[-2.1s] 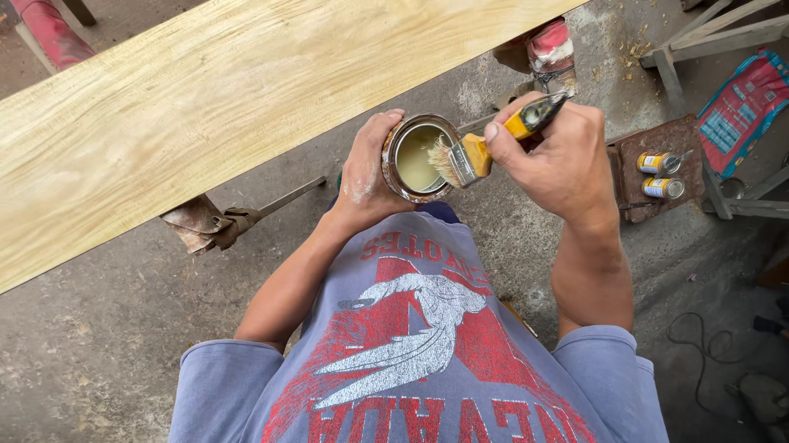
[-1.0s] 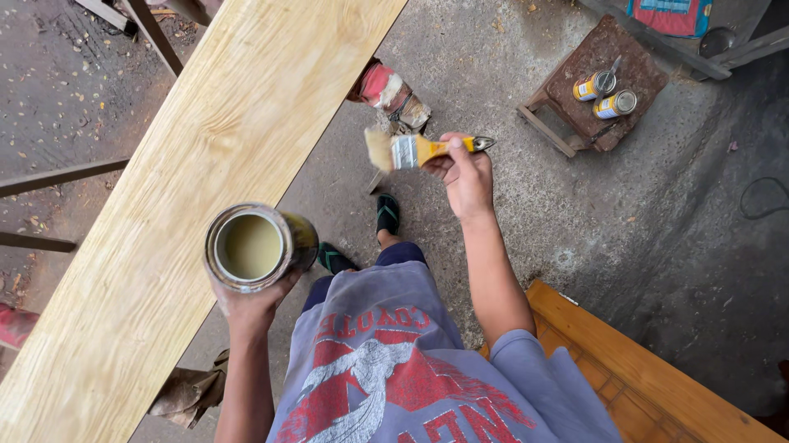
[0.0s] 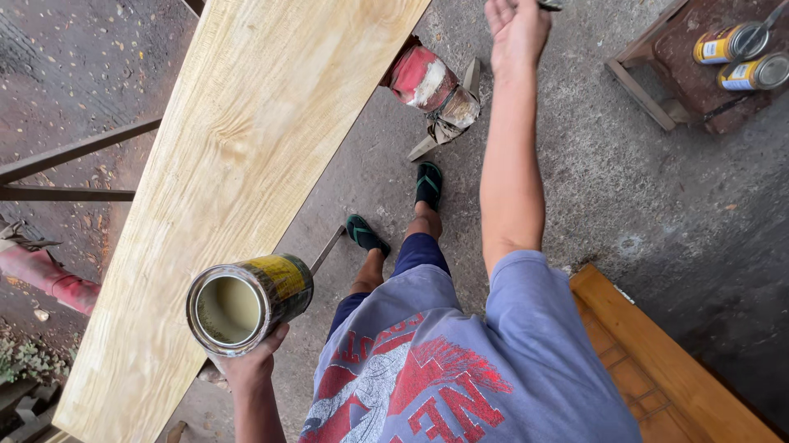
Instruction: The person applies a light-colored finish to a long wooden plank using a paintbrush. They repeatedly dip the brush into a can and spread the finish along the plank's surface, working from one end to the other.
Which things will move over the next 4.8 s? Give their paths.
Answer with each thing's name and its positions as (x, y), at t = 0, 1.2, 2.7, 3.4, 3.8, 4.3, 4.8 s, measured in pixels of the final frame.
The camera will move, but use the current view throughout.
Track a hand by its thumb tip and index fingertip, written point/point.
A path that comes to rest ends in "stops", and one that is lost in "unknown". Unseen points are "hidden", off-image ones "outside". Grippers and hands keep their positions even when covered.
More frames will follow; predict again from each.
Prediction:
open yellow-labeled can of finish: (250, 303) (245, 332) (292, 314) (299, 320) (299, 322) stops
yellow-handled paintbrush: hidden (377, 153) (416, 86) (442, 62) (500, 69) (406, 150) (361, 190)
left hand: (284, 330)/(234, 294) (279, 362)/(239, 320) (334, 337)/(294, 310) (339, 343)/(299, 314) (342, 346)/(300, 314) stops

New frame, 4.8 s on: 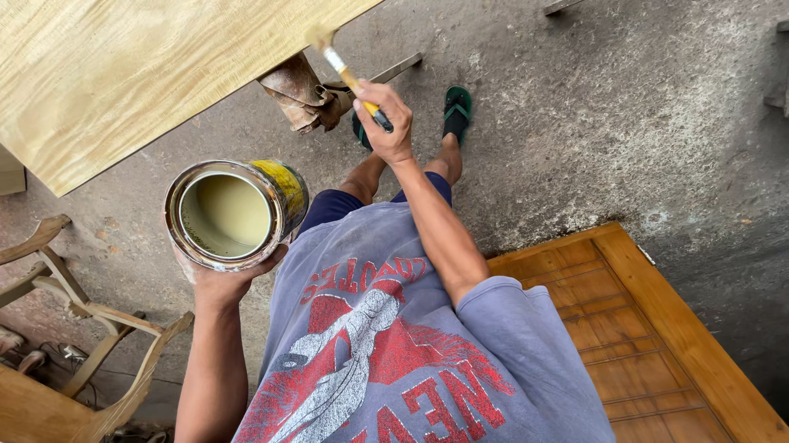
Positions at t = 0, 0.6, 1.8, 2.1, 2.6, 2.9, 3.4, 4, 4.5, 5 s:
open yellow-labeled can of finish: (237, 213) (234, 211) (73, 235) (88, 231) (81, 219) (47, 236) (44, 248) (33, 258) (19, 262) (5, 233)
yellow-handled paintbrush: (351, 81) (309, 96) (211, 106) outside (284, 16) (125, 109) outside outside outside (11, 193)
left hand: (285, 251)/(242, 204) (284, 250)/(238, 204) (132, 264)/(61, 223) (141, 257)/(79, 220) (130, 237)/(34, 212) (98, 245)/(3, 232) (93, 249)/outside (79, 257)/outside (67, 261)/outside (65, 237)/outside
right hand: (363, 101)/(367, 91) (345, 122)/(331, 113) (235, 114)/(230, 102) outside (290, 18)/(295, 6) (115, 97)/(128, 88) outside outside outside outside/(11, 172)

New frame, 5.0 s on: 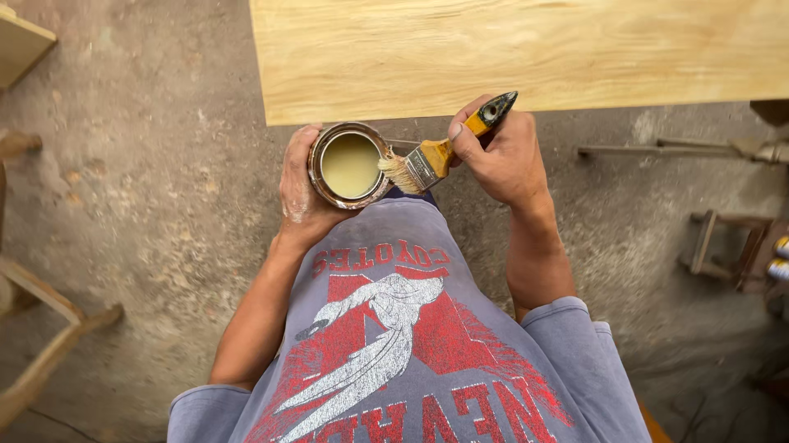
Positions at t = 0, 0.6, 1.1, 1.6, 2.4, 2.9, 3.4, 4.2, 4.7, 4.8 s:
open yellow-labeled can of finish: (351, 166) (377, 147) (372, 142) (370, 154) (370, 150) (374, 145) (379, 144) (361, 144) (333, 127) (316, 127)
yellow-handled paintbrush: (446, 148) (548, 189) (573, 138) (588, 174) (551, 173) (535, 161) (435, 164) (470, 158) (546, 122) (536, 112)
left hand: (371, 191)/(314, 130) (384, 191)/(372, 114) (377, 192)/(368, 135) (375, 201)/(372, 148) (367, 199)/(372, 141) (372, 197)/(374, 136) (377, 197)/(378, 134) (366, 195)/(361, 130) (356, 182)/(322, 102) (346, 176)/(291, 81)
right hand: (454, 129)/(459, 133) (565, 205)/(560, 196) (578, 157)/(573, 146) (592, 173)/(594, 164) (550, 179)/(550, 172) (539, 181)/(541, 174) (445, 178)/(452, 177) (470, 170)/(476, 168) (550, 135)/(556, 133) (547, 117)/(552, 114)

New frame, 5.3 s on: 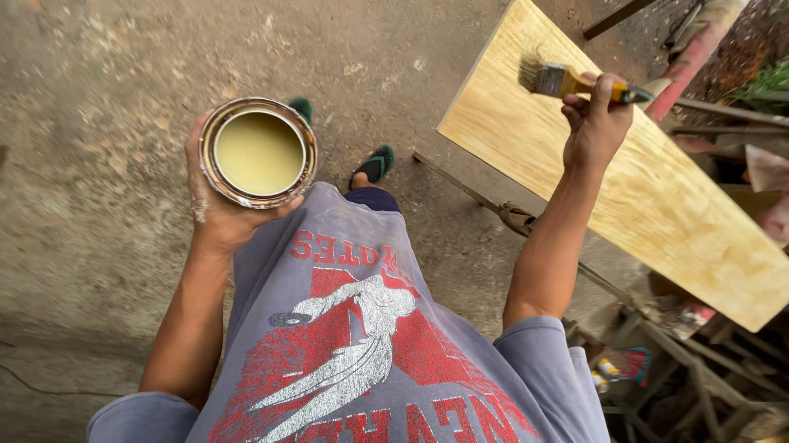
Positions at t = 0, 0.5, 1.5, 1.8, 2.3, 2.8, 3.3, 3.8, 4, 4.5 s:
open yellow-labeled can of finish: (258, 154) (224, 156) (258, 151) (257, 154) (248, 153) (254, 156) (236, 158) (240, 167) (242, 160) (246, 158)
yellow-handled paintbrush: (577, 84) (463, 88) (502, 87) (517, 79) (535, 45) (546, 42) (534, 23) (490, 69) (445, 117) (465, 92)
left hand: (302, 204)/(216, 124) (275, 188)/(176, 134) (302, 188)/(209, 132) (305, 190)/(207, 137) (302, 188)/(200, 134) (303, 192)/(205, 142) (297, 193)/(192, 144) (298, 194)/(193, 147) stops
right hand: (605, 83)/(601, 82) (461, 80)/(466, 70) (488, 93)/(492, 84) (506, 82)/(510, 75) (529, 55)/(535, 56) (538, 30)/(544, 31) (545, 12)/(543, 7) (487, 65)/(492, 57) (447, 109)/(452, 101) (460, 89)/(465, 79)

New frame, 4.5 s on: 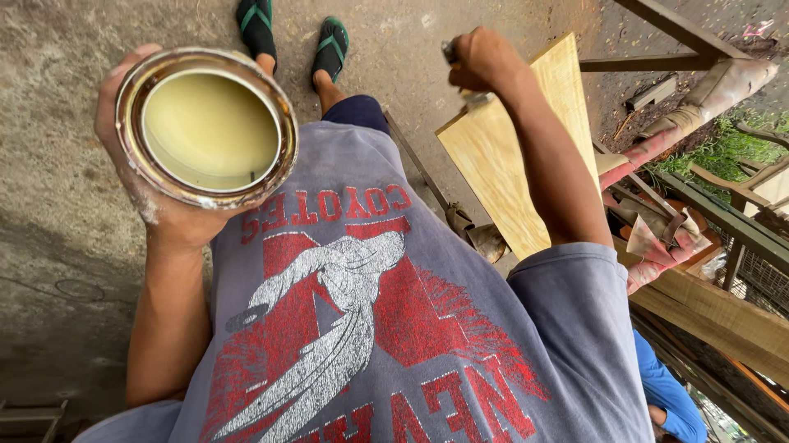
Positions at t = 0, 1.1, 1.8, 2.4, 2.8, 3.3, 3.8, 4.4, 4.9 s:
open yellow-labeled can of finish: (207, 128) (220, 53) (326, 49) (392, 153) (406, 166) (389, 209) (413, 258) (408, 354) (417, 380)
yellow-handled paintbrush: (466, 80) hidden (493, 194) (394, 300) (406, 301) (356, 322) (374, 374) outside (445, 438)
left hand: (277, 193)/(128, 88) (285, 138)/outside (308, 136)/outside (345, 186)/(439, 124) (348, 197)/(451, 144) (346, 224)/(427, 191) (372, 265)/(452, 244) (373, 350)/(443, 350) (390, 369)/(451, 382)

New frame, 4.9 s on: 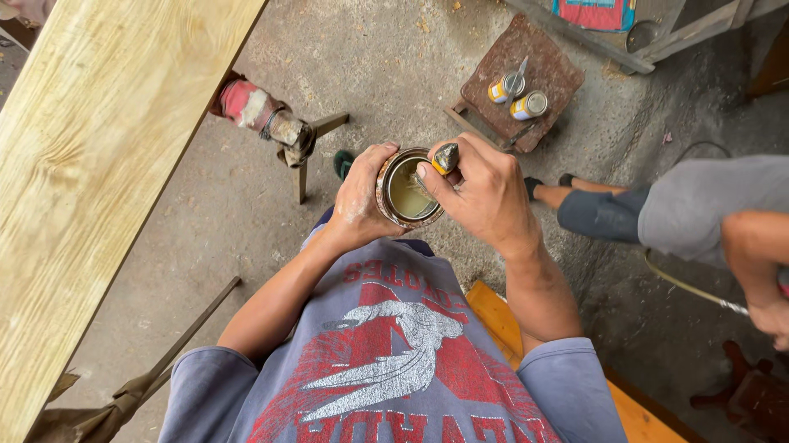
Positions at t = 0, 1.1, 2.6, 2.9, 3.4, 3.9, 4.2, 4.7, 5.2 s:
open yellow-labeled can of finish: (412, 188) (401, 116) (360, 128) (364, 136) (361, 124) (363, 131) (384, 151) (421, 179) (405, 302)
yellow-handled paintbrush: (434, 169) outside outside outside outside outside outside (403, 137) (407, 308)
left hand: (410, 220)/(392, 149) (429, 147)/(358, 88) (414, 131)/(349, 134) (416, 139)/(357, 140) (416, 124)/(357, 130) (421, 131)/(365, 137) (442, 141)/(376, 149) (470, 165)/(390, 206) (436, 284)/(398, 319)
right hand: (425, 167)/(440, 157) outside outside outside outside outside outside (443, 128)/(422, 122) (376, 192)/(353, 200)

